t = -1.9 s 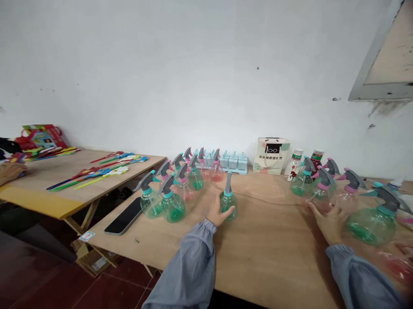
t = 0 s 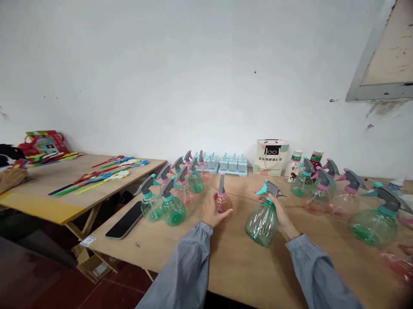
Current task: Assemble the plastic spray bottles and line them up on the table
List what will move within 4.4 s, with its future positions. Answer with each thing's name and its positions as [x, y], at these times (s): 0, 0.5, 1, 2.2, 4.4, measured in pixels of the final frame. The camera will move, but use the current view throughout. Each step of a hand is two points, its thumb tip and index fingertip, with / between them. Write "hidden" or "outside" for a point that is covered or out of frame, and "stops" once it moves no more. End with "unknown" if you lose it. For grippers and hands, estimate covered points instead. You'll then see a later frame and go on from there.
green spray bottle: [263, 220] [259, 225] [259, 222] [257, 224] [343, 218]
right hand: [267, 192]/[261, 193] [264, 198]/[260, 201] [266, 197]/[262, 198] [262, 201]/[259, 198] [334, 222]/[376, 212]

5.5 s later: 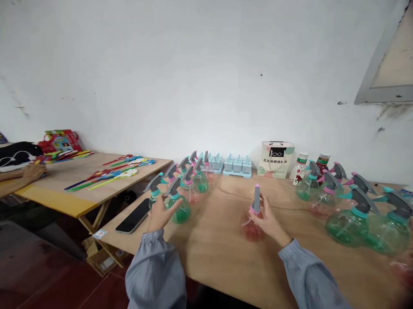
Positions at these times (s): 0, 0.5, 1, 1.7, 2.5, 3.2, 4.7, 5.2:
pink spray bottle: [253, 222] [262, 223] [263, 228] [262, 226] [261, 227] [330, 248] hidden [386, 261]
green spray bottle: [179, 207] [222, 209] [227, 207] [227, 207] [227, 207] [227, 208] [228, 208] [252, 223]
left hand: [180, 199]/[168, 194] [229, 211]/[217, 198] [234, 213]/[221, 196] [234, 214]/[222, 196] [234, 214]/[222, 195] [234, 214]/[222, 195] [235, 215]/[222, 194] [244, 228]/[240, 201]
right hand: [249, 209]/[254, 192] [265, 205]/[263, 201] [270, 204]/[269, 205] [268, 204]/[268, 202] [266, 204]/[267, 203] [331, 228]/[336, 225] unknown

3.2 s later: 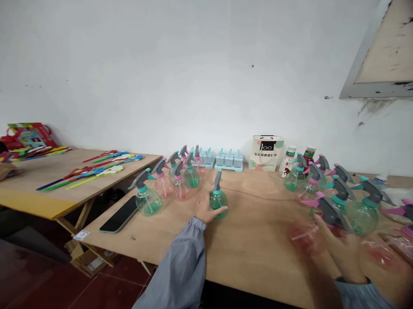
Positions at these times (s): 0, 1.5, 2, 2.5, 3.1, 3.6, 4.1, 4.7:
pink spray bottle: [312, 233] hidden [353, 241] stops
green spray bottle: [218, 202] [219, 202] [242, 215] [248, 218] [251, 221] stops
pink spray bottle: [181, 188] [181, 188] [181, 188] [199, 194] [218, 200] stops
left hand: [225, 207]/[214, 189] [226, 208]/[213, 188] [234, 221]/[231, 194] unknown

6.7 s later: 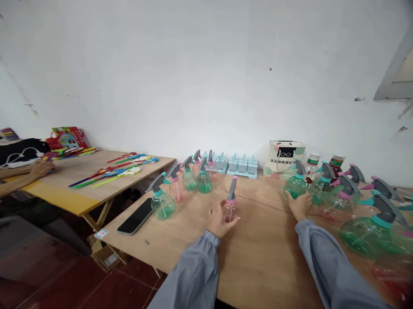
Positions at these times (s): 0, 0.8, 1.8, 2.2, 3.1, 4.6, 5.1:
pink spray bottle: [230, 209] [246, 220] [270, 230] [273, 230] [273, 236] [272, 237] [266, 228]
green spray bottle: [204, 181] [204, 181] [217, 193] [221, 197] [232, 209] stops
left hand: [236, 218]/[226, 201] [253, 233]/[243, 209] [221, 195]/[213, 186] unknown
right hand: [286, 190]/[305, 191] [247, 216]/[257, 192] [271, 209]/[267, 213] [278, 205]/[274, 204] [277, 207]/[272, 203] [273, 209]/[269, 200] [271, 201]/[272, 201]

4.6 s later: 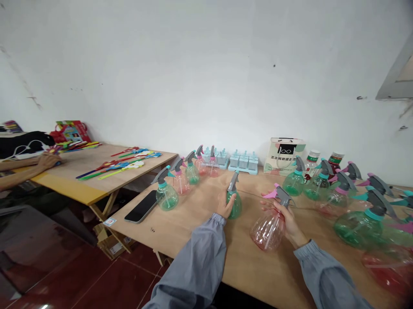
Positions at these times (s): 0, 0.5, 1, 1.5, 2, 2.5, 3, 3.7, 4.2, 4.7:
pink spray bottle: [269, 227] [264, 220] [265, 223] [265, 226] [266, 225] [265, 224] [265, 225] [303, 211] [309, 207] [308, 196]

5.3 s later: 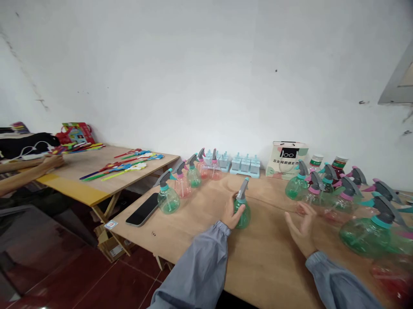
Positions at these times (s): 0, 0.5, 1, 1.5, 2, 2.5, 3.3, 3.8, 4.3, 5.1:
green spray bottle: [242, 212] [262, 228] [264, 227] [266, 229] [266, 230] [274, 229] [274, 234] [281, 227] [273, 234] [271, 235]
pink spray bottle: [215, 169] [215, 169] [220, 177] [226, 186] [230, 203] stops
left hand: [244, 204]/[239, 193] [232, 186]/[234, 182] unknown
right hand: [285, 212]/[297, 201] [258, 211]/[265, 195] [261, 213]/[263, 195] [262, 213]/[266, 198] [261, 213]/[264, 197] [285, 202]/[278, 201] [282, 202]/[275, 204] [297, 202]/[282, 192] [284, 203]/[279, 205] [280, 206]/[275, 208]

